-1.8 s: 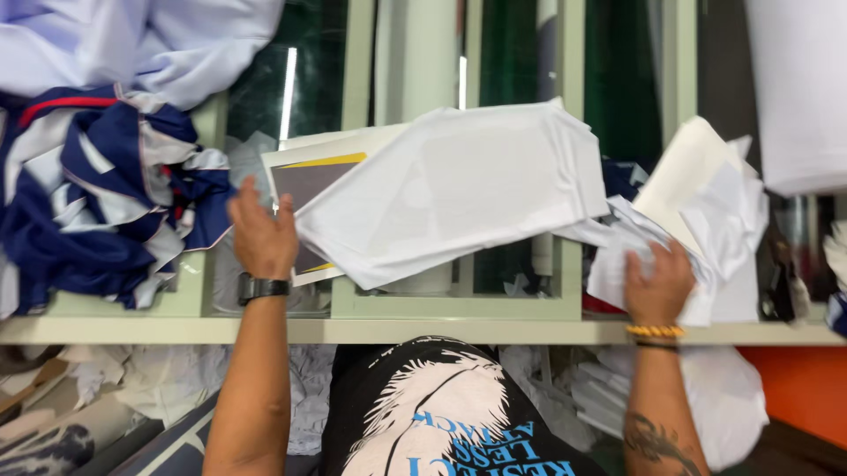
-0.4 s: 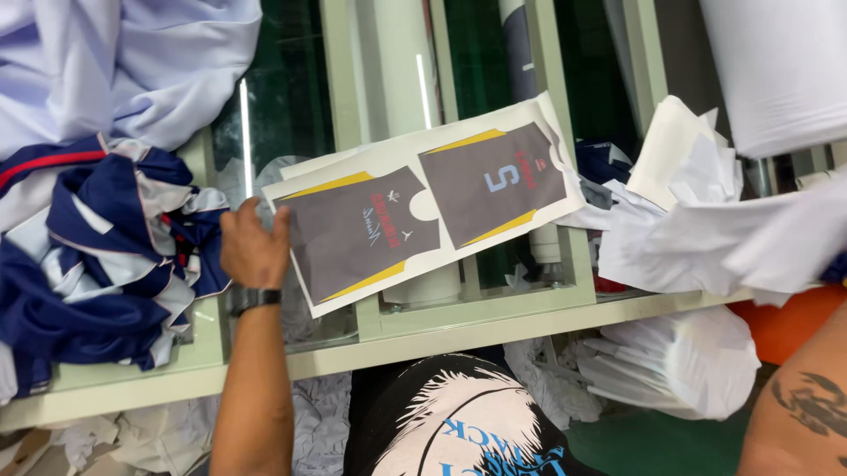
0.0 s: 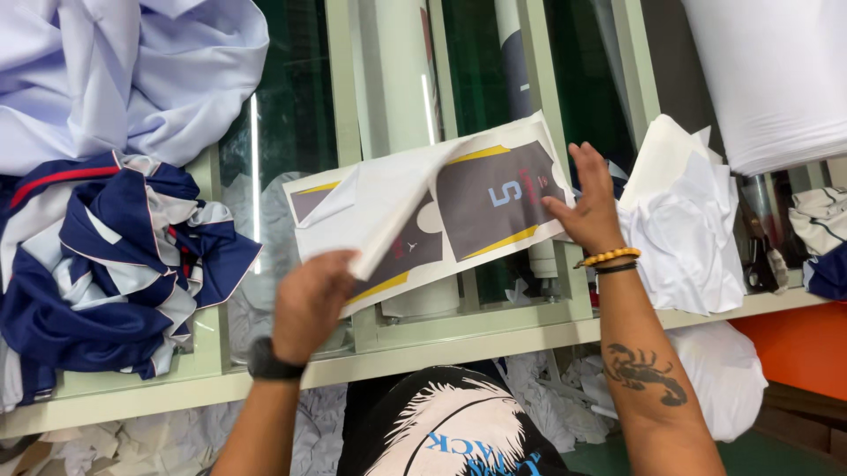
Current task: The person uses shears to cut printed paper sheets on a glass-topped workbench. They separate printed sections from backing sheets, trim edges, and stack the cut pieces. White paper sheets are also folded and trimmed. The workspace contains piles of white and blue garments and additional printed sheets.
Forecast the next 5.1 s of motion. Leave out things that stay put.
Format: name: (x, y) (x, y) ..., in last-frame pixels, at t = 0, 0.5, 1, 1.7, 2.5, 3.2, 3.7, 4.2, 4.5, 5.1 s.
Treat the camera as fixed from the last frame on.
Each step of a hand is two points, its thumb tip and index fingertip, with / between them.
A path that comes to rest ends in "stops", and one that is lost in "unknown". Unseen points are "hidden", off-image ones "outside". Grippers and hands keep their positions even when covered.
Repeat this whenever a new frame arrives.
black-handled shears: (760, 254) hidden hidden hidden hidden hidden hidden (774, 246) (777, 284) (564, 352)
printed sheet with grey jersey front: (430, 218) (533, 267) (674, 213) (539, 189) (496, 194) (496, 194) (496, 194) (496, 194) (496, 194) (500, 182)
printed sheet covered with white fabric: (331, 201) (427, 207) (388, 243) (259, 311) (259, 311) (255, 265) (267, 274) (282, 285) stops
left hand: (347, 266)/(343, 254) (319, 166)/(301, 141) (267, 273)/(257, 265) outside outside/(583, 470) (331, 273)/(325, 252) (398, 208)/(393, 198) (474, 281)/(475, 265) (432, 246)/(431, 252) (466, 233)/(477, 240)
right hand: (546, 200)/(566, 146) (684, 229)/(678, 217) (770, 143)/(754, 144) (495, 145)/(506, 127) (606, 254)/(623, 235) (593, 381)/(612, 369) (744, 392)/(741, 397) (752, 277)/(773, 255) (762, 305)/(757, 299) (582, 413)/(562, 409)

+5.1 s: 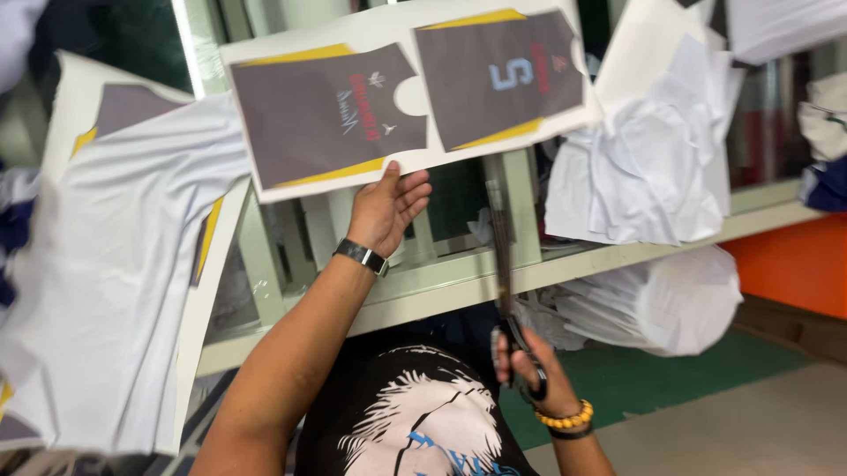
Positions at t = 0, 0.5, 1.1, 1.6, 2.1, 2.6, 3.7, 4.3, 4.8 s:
black-handled shears: (507, 291) (487, 273) (485, 250) (483, 246) (483, 245) (486, 244) (482, 241) (481, 246) (478, 222)
left hand: (392, 166)/(409, 172) (410, 161)/(425, 173) (416, 171)/(432, 183) (415, 173)/(432, 184) (416, 173)/(431, 184) (416, 171)/(431, 181) (417, 168)/(432, 178) (427, 165)/(445, 180) (427, 165)/(444, 183)
right hand: (519, 356)/(506, 349) (492, 309)/(484, 317) (489, 285)/(483, 295) (487, 281)/(484, 291) (489, 280)/(485, 291) (495, 279)/(487, 288) (485, 278)/(488, 292) (478, 281)/(484, 295) (482, 258)/(481, 274)

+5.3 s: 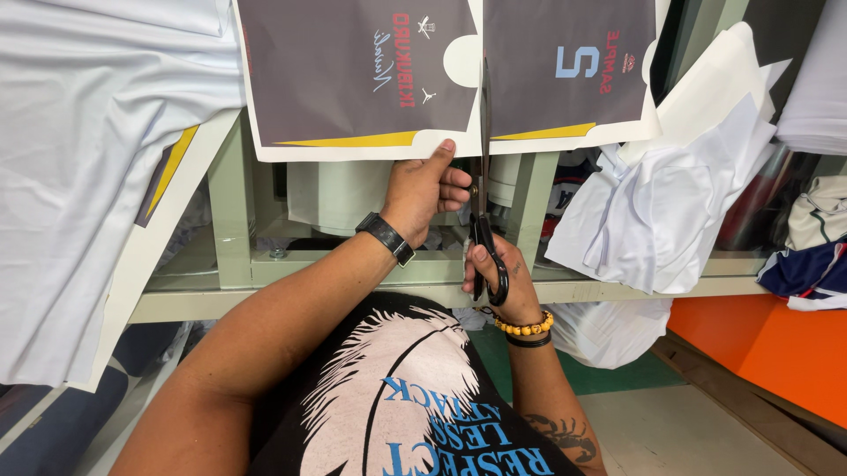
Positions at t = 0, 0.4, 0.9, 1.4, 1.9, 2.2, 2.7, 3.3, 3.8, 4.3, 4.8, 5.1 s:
black-handled shears: (484, 205) (484, 205) (487, 204) (487, 179) (487, 170) (488, 161) (489, 159) (489, 156) (491, 123) (491, 120) (494, 94) (499, 101)
printed sheet with grey jersey front: (450, 70) (448, 74) (448, 70) (447, 64) (448, 64) (449, 63) (448, 61) (448, 60) (444, 48) (441, 47) (428, 38) (358, 32)
right hand: (477, 246)/(468, 260) (473, 245)/(472, 262) (481, 245)/(472, 258) (489, 222)/(476, 238) (488, 212)/(475, 227) (489, 203)/(476, 220) (486, 200)/(478, 220) (487, 196)/(475, 215) (495, 157)/(480, 184) (485, 156)/(480, 181) (494, 123)/(484, 157) (515, 140)/(494, 163)

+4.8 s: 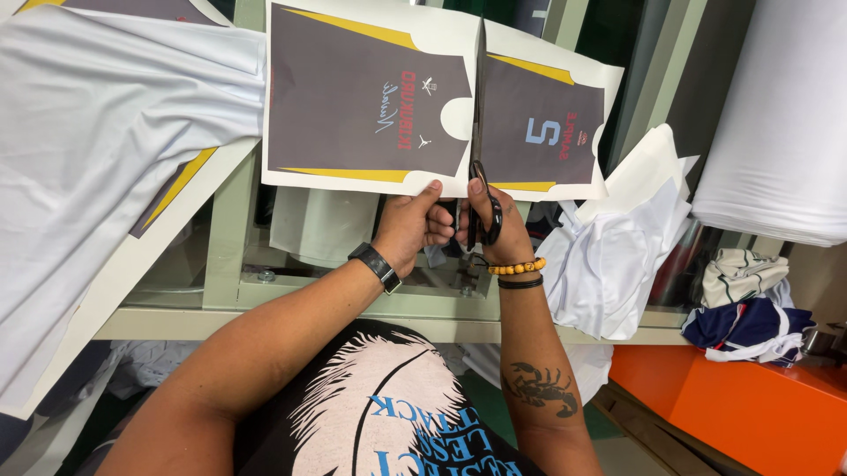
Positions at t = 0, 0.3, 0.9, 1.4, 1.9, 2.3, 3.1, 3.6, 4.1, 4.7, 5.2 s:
black-handled shears: (476, 156) (487, 169) (565, 415) (611, 439) (777, 414) (666, 395) (677, 413) (717, 432) (734, 359) (721, 333) (698, 340)
printed sheet with grey jersey front: (430, 106) (370, 92) (554, 99) (554, 120) stops
small sheet printed with two sleeves: (638, 172) (638, 172) (638, 172) (638, 172) (638, 172) (638, 172) (629, 171) (809, 251) (389, 175) (369, 171) (366, 170)
left hand: (436, 183)/(446, 201) (435, 181)/(442, 200) (590, 175)/(586, 192) (593, 222)/(569, 238) (629, 187)/(616, 182) (633, 163)/(663, 120) (679, 162)/(687, 149) (792, 218)/(809, 216) (374, 261)/(390, 263) (354, 267)/(363, 263) (352, 265)/(364, 260)
right hand: (476, 180)/(463, 208) (492, 197)/(471, 214) (512, 401)/(489, 390) (540, 420)/(517, 405) (614, 348)/(607, 349) (558, 361)/(556, 365) (575, 371)/(565, 370) (597, 369)/(592, 370) (634, 314)/(633, 334) (641, 300)/(653, 327) (643, 296)/(649, 323)

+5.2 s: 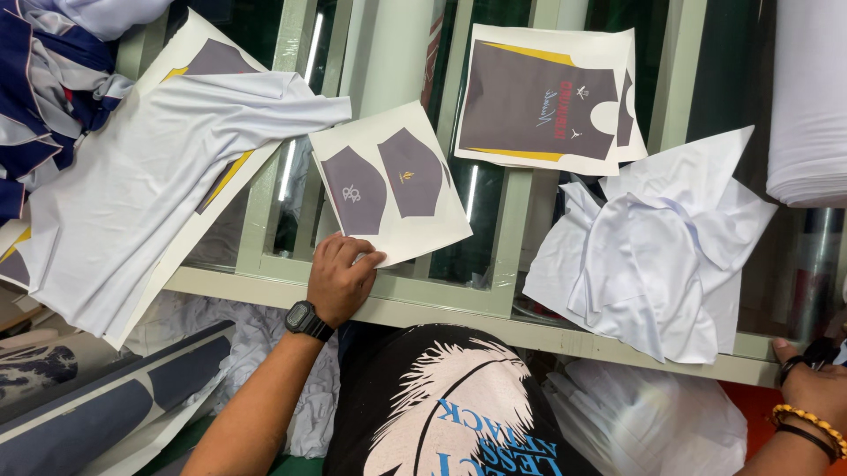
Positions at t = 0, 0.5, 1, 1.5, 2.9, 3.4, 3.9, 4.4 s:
black-handled shears: (814, 354) (784, 359) (801, 309) stops
small sheet printed with two sleeves: (389, 185) (394, 188) (403, 195) (389, 209) (383, 202) (378, 200) (371, 198) (368, 197)
small sheet printed with two sleeves: hidden hidden hidden (369, 139) (598, 236) stops
left hand: (372, 264)/(380, 257) (320, 163)/(303, 154) (328, 152)/(320, 148) (304, 186)/(296, 181) (329, 215)/(324, 225) (323, 211)/(322, 220) (315, 203)/(313, 213) (314, 204)/(311, 213)
right hand: (773, 337)/(795, 378) (769, 345)/(799, 362) (777, 324)/(806, 318) (438, 181)/(453, 134) (672, 253)/(662, 252) (670, 249)/(660, 251) (675, 243)/(660, 246) (674, 242)/(660, 244)

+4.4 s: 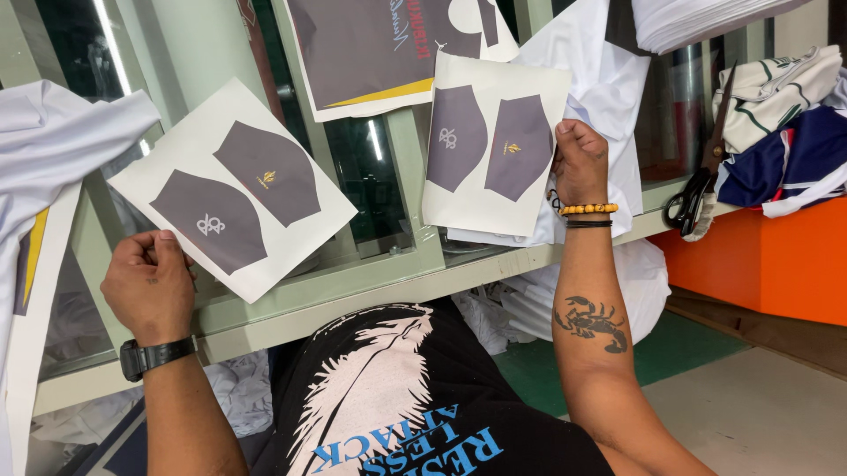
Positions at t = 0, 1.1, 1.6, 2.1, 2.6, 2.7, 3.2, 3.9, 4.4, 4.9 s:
small sheet printed with two sleeves: (233, 192) (246, 183) (235, 187) (225, 189) (236, 184) (245, 181) (250, 179) (225, 189) (238, 197) (245, 196)
small sheet printed with two sleeves: (494, 144) (485, 140) (485, 140) (485, 140) (485, 140) (485, 140) (485, 140) (485, 140) (485, 140) (601, 145)
left hand: (166, 230)/(169, 241) (173, 220)/(174, 229) (168, 228)/(165, 233) (157, 226)/(163, 238) (165, 224)/(167, 229) (168, 223)/(171, 228) (178, 221)/(181, 223) (162, 230)/(168, 237) (169, 232)/(176, 240) (174, 232)/(177, 234)
right hand: (562, 122)/(551, 128) (606, 196)/(645, 173) (604, 194)/(636, 174) (600, 200)/(631, 182) (606, 197)/(636, 180) (607, 194)/(636, 179) (608, 188)/(635, 172) (595, 172)/(594, 169) (547, 157)/(539, 160) (657, 172)/(657, 171)

